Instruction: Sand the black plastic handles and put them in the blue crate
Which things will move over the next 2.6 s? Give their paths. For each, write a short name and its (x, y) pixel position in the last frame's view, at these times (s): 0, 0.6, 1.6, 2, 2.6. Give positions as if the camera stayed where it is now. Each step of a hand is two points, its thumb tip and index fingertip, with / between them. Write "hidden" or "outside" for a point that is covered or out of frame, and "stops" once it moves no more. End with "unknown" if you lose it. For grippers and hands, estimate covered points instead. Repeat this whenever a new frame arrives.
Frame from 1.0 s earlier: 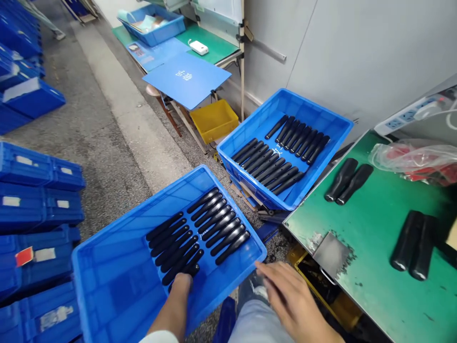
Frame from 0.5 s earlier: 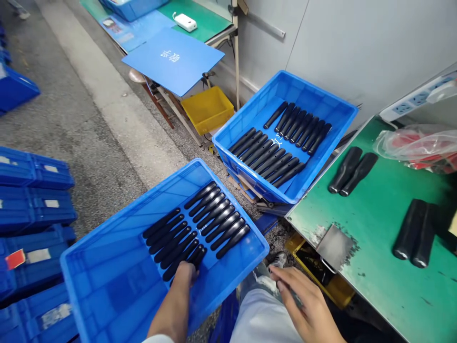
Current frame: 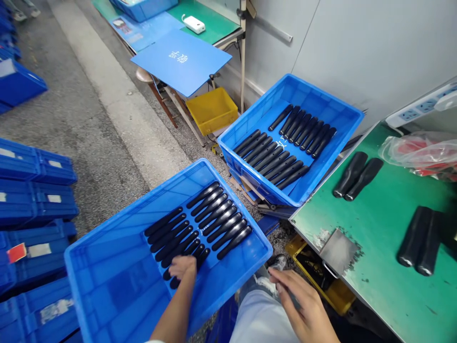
right hand: (279, 288)/(268, 271) (284, 286)/(276, 269) (289, 288)/(280, 272) (294, 291)/(283, 275) (293, 290)/(285, 274)

